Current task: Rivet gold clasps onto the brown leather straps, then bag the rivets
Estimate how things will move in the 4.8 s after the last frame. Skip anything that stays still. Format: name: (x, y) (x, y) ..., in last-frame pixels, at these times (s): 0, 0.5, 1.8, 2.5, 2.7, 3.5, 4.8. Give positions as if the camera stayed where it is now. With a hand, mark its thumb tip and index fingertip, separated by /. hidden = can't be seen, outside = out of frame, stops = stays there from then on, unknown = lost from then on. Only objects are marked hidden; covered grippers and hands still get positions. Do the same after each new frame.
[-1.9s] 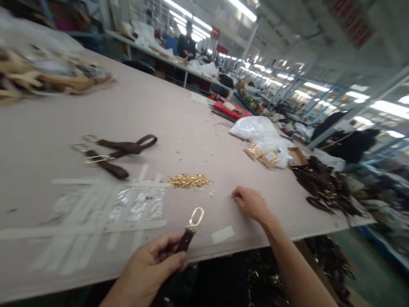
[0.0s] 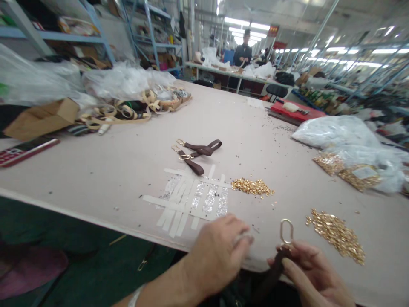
brown leather strap with gold clasp: (191, 164) (192, 165) (182, 211) (235, 252) (239, 255) (244, 245) (240, 251)
left hand: (244, 232)/(246, 229) (199, 167)/(195, 169) (193, 201)/(198, 208) (241, 258)/(253, 242) (242, 261)/(253, 244) (247, 243)/(249, 244) (248, 254)/(256, 249)

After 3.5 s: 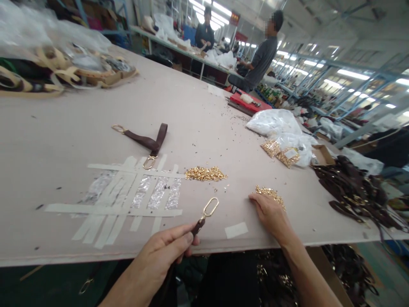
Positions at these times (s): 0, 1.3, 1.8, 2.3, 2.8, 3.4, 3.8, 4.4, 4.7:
brown leather strap with gold clasp: (190, 236) (178, 249) (246, 266) hidden hidden hidden hidden hidden hidden
brown leather strap with gold clasp: (139, 139) (139, 139) (139, 139) (141, 143) (124, 152) (123, 191) (98, 197) (146, 240) (177, 234)
left hand: (194, 234)/(200, 232) (194, 244)/(202, 237) (207, 229)/(208, 217) (151, 138)/(146, 146) (132, 152)/(131, 143) (118, 203)/(126, 191) (121, 190)/(131, 186) (162, 223)/(174, 213) (182, 233)/(195, 217)
right hand: (257, 202)/(250, 198) (203, 241)/(206, 241) (253, 256)/(258, 238) (270, 241)/(269, 230) (218, 195)/(211, 192) (223, 201)/(216, 199) (215, 201)/(209, 197) (200, 213)/(200, 218) (187, 234)/(188, 233)

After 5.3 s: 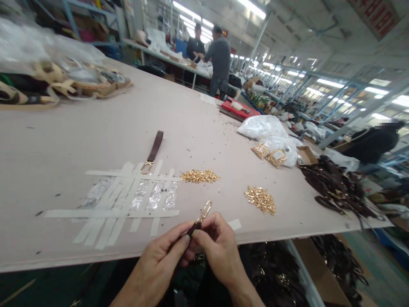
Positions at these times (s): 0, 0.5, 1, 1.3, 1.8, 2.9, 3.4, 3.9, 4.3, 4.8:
brown leather strap with gold clasp: (190, 233) (191, 223) (191, 220) (189, 223) (184, 231) hidden hidden hidden hidden hidden
brown leather strap with gold clasp: (155, 148) (155, 148) (155, 148) (155, 148) (155, 148) (153, 148) (127, 149) (117, 211) (165, 222) (191, 234)
left hand: (191, 238)/(197, 223) (192, 226)/(189, 214) (199, 227)/(193, 221) (198, 230)/(200, 222) (194, 237)/(201, 228) (152, 166)/(163, 162) (143, 159)/(147, 161) (150, 183)/(154, 178) (172, 213)/(177, 204) (195, 241)/(204, 227)
right hand: (193, 232)/(199, 232) (246, 191)/(242, 189) (247, 190)/(241, 188) (219, 208)/(221, 204) (202, 230)/(201, 227) unknown

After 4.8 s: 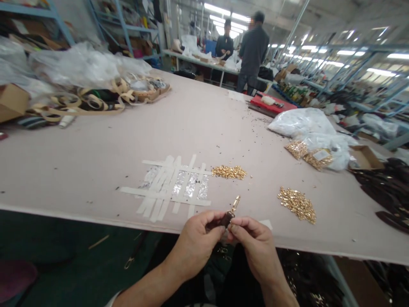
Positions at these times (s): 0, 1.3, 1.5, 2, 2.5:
brown leather strap with gold clasp: (224, 223) (223, 225) (224, 222) (218, 211) (223, 221)
left hand: (228, 230)/(236, 219) (230, 215)/(230, 208) (230, 218)/(230, 208) (230, 221)/(228, 216) (234, 227)/(229, 224)
right hand: (232, 228)/(230, 226) (288, 205)/(284, 202) (286, 205)/(280, 202) (285, 206)/(282, 204) (241, 227)/(242, 225)

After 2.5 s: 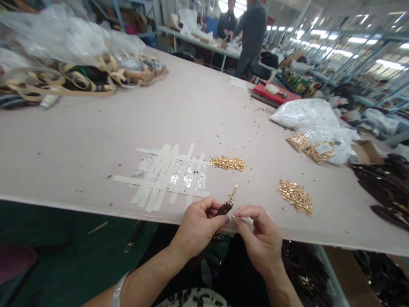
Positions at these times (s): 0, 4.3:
left hand: (233, 219)/(227, 216) outside
right hand: (240, 219)/(241, 217) (144, 239)/(147, 236)

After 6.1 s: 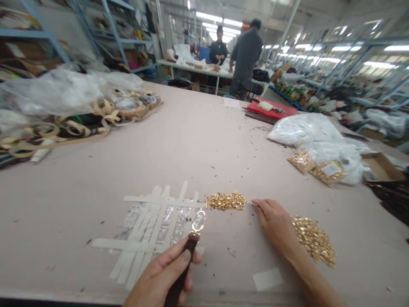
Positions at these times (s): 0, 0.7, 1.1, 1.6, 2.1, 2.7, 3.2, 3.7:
brown leather strap with gold clasp: (185, 263) (215, 248) (221, 240) (229, 259) (232, 275) (245, 281) (245, 273) (242, 277)
left hand: (195, 251)/(197, 243) (224, 238)/(227, 228) (228, 244)/(233, 230) (238, 266)/(245, 247) (244, 266)/(239, 246) (261, 296)/(254, 268) (255, 286)/(253, 275) (248, 287)/(255, 279)
right hand: (258, 207)/(253, 203) (249, 218)/(247, 223) (230, 241)/(228, 243) (242, 263)/(243, 262) (292, 263)/(289, 257) (304, 257)/(296, 254) (266, 276)/(267, 271) (257, 282)/(257, 281)

